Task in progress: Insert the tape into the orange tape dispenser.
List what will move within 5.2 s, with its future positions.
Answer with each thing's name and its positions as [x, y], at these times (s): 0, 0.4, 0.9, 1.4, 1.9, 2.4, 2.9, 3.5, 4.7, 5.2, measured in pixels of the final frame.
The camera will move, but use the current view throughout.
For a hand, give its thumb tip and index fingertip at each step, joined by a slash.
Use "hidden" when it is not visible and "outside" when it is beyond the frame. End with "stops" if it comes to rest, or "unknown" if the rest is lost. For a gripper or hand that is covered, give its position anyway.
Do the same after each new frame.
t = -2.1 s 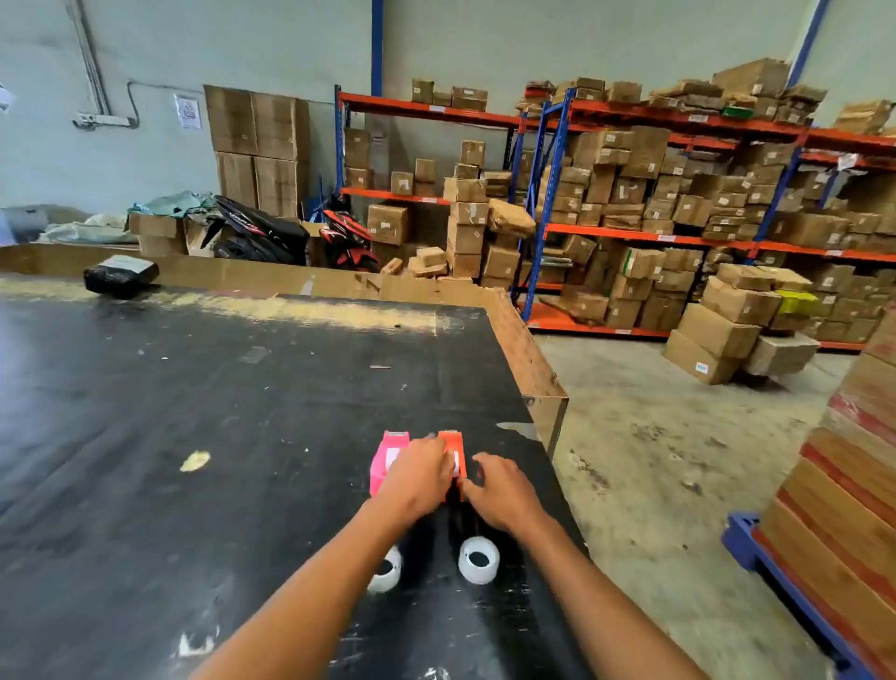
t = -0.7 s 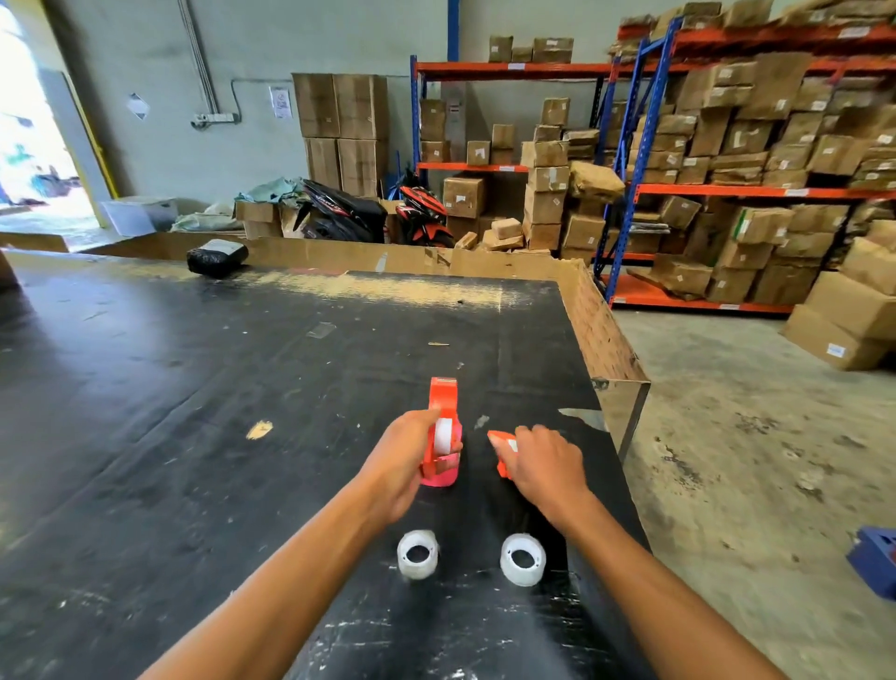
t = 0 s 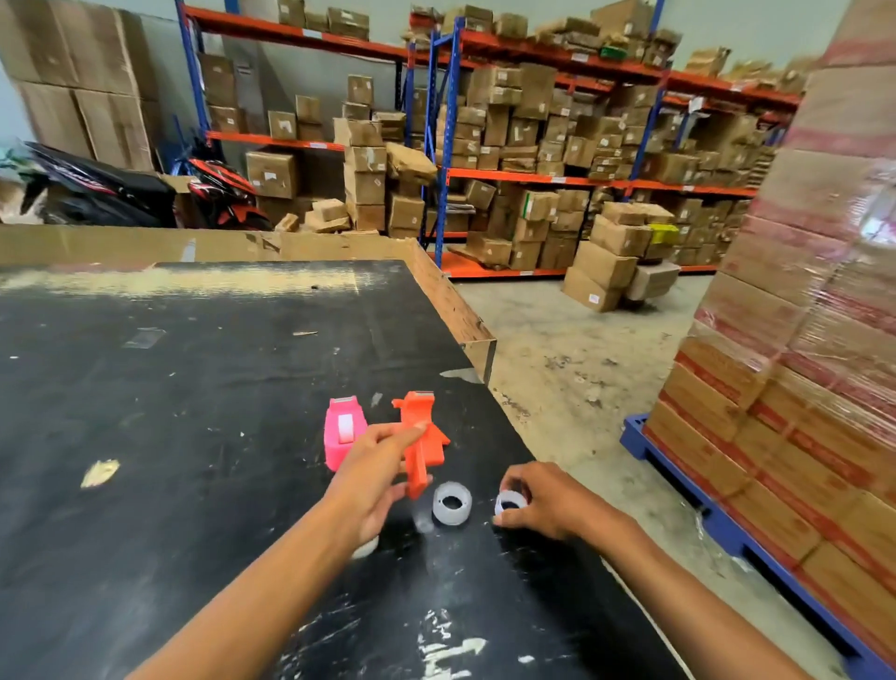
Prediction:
orange tape dispenser body: [417, 440] [369, 455] [354, 473] [343, 440] [360, 435] [393, 432] [407, 409] [391, 397] [304, 409] [318, 401]
orange dispenser side cover: [437, 435] [437, 435] [437, 435] [420, 423] [402, 419] [409, 429] [410, 411] [390, 402] [337, 411] [350, 406]
clear tape roll: [451, 503] [444, 495] [375, 484] [359, 453] [372, 446] [402, 442] [407, 420] [388, 411] [311, 425] [327, 420]
left hand: [426, 427]/[421, 430] [373, 448]/[372, 444] [357, 471]/[360, 461] [342, 436]/[354, 434] [360, 427]/[363, 428] [392, 423]/[396, 423] [396, 401]/[392, 373] [381, 385]/[381, 360] [293, 392]/[297, 359] [310, 391]/[310, 360]
right hand: [492, 520]/[504, 503] [426, 506]/[429, 480] [369, 498]/[359, 464] [409, 404]/[404, 414] [408, 429]/[403, 398] [425, 448]/[412, 405] [432, 413]/[419, 394] [416, 385]/[397, 365] [314, 387]/[312, 357] [319, 403]/[321, 384]

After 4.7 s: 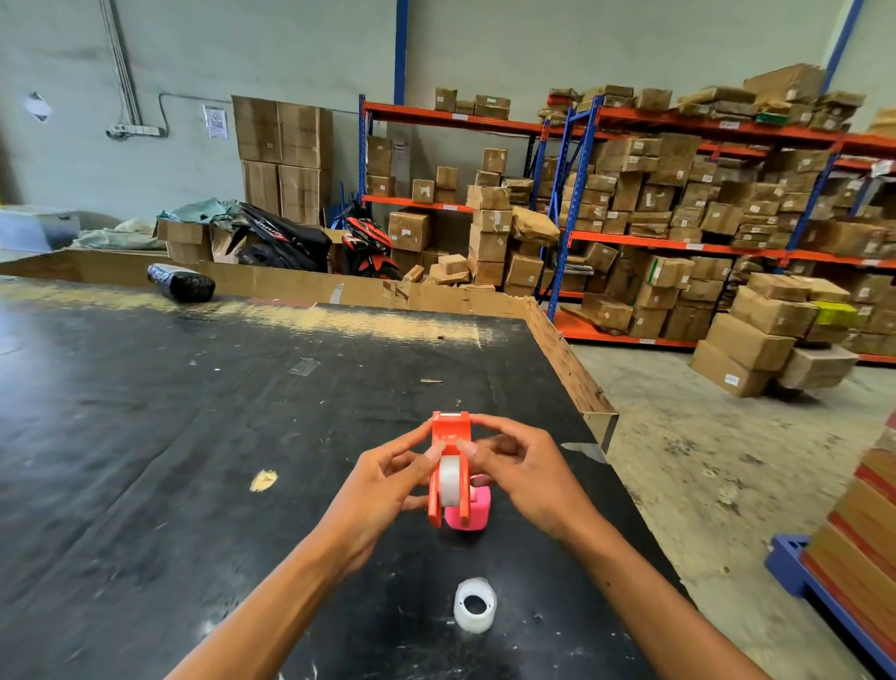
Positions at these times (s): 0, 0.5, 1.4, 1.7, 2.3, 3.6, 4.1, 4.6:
orange tape dispenser body: [448, 465] [460, 461] [474, 463] [478, 462] [478, 465] [488, 480] [515, 476] [534, 486]
orange dispenser side cover: [465, 468] [477, 462] [496, 467] [499, 468] [500, 471] [508, 486] [535, 480] [552, 488]
clear tape roll: [449, 481] [463, 478] [483, 476] [486, 479] [491, 485] [490, 496] [525, 477] [547, 484]
left hand: [444, 447]/[448, 415] [456, 448]/[455, 417] [473, 445]/[469, 416] [479, 446]/[474, 417] [483, 452]/[477, 422] [485, 469]/[490, 429] [512, 452]/[508, 467] [547, 480]/[561, 487]
right hand: [460, 445]/[459, 414] [462, 462]/[465, 443] [473, 473]/[477, 452] [481, 456]/[486, 456] [482, 465]/[474, 464] [503, 417]/[498, 408] [538, 449]/[527, 457] [555, 471]/[540, 477]

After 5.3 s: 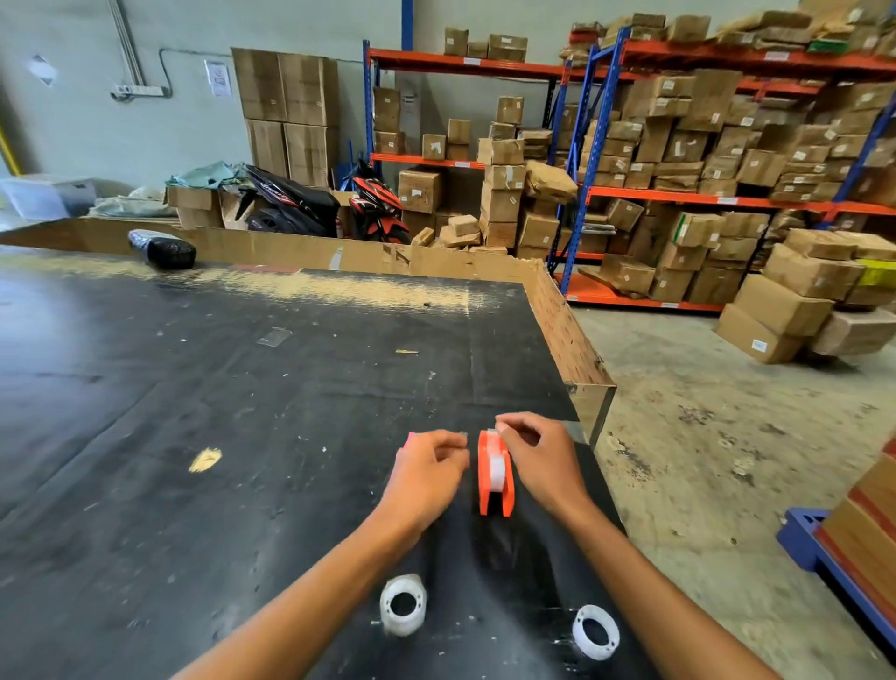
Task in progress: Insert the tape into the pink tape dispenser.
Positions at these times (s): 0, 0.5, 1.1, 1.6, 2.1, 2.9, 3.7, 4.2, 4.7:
clear tape roll: [403, 604] [403, 604] [403, 604] [403, 604] [403, 604] [403, 604] [440, 552] [418, 535] [418, 495]
white empty tape core: [419, 469] [420, 469] [430, 455] [440, 520] [434, 552] hidden [488, 627] stops
small translucent dispenser spindle: hidden hidden [424, 457] [427, 524] [406, 556] [374, 538] [426, 556] [421, 536] hidden
left hand: [462, 454]/[472, 445] [422, 506]/[418, 477] [395, 453]/[408, 449] [424, 514]/[441, 529] [416, 546]/[441, 559] [370, 530]/[377, 527] [430, 557]/[439, 536] [394, 533]/[431, 534] [395, 493]/[432, 505]
right hand: [502, 426]/[492, 420] [424, 478]/[420, 472] [416, 473]/[411, 458] [413, 532]/[429, 486] [412, 574]/[417, 573] [364, 607]/[412, 567] [433, 580]/[437, 501] [407, 559]/[420, 485] [416, 489]/[406, 480]

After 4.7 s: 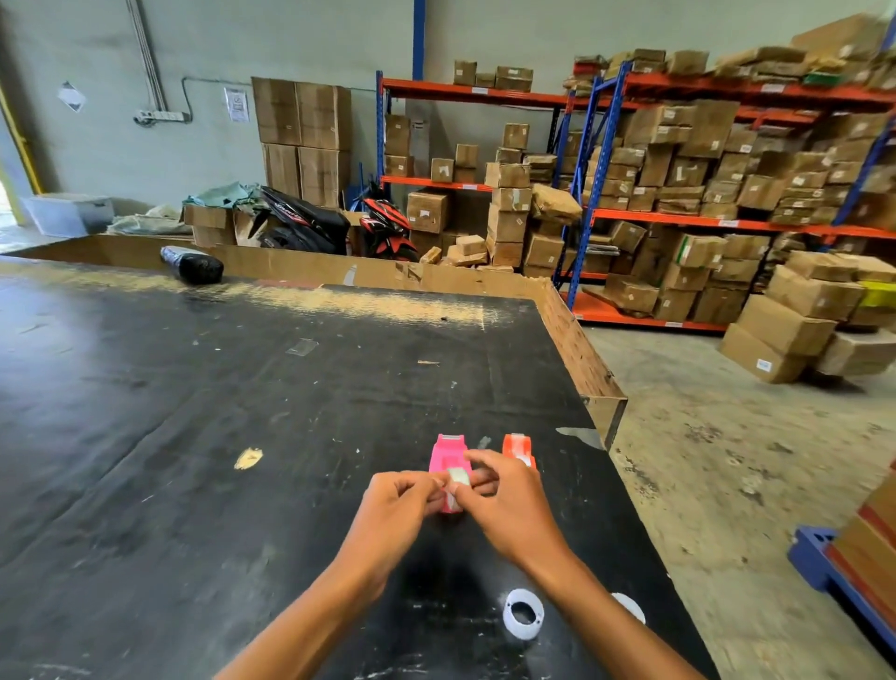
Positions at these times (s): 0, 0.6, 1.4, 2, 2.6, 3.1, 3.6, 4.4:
clear tape roll: [458, 487] [451, 465] [451, 466] [451, 467] [458, 462] stops
white empty tape core: [629, 608] [629, 608] [629, 608] [629, 608] [629, 608] [629, 608] [629, 608] [425, 548]
white empty tape core: [524, 614] [524, 614] [524, 614] [524, 614] [524, 614] [524, 614] [524, 614] [338, 538]
left hand: [437, 484]/[475, 493] [433, 473]/[443, 461] [437, 470]/[445, 460] [434, 469]/[440, 456] [434, 469]/[438, 456] [444, 465]/[448, 452] [455, 474]/[461, 459] [343, 543]/[344, 530]
right hand: [454, 482]/[445, 473] [449, 460]/[446, 463] [440, 468]/[450, 450] [447, 468]/[450, 456] [445, 427]/[449, 431] [462, 419]/[461, 430] [563, 485]/[563, 487] [408, 563]/[420, 530]

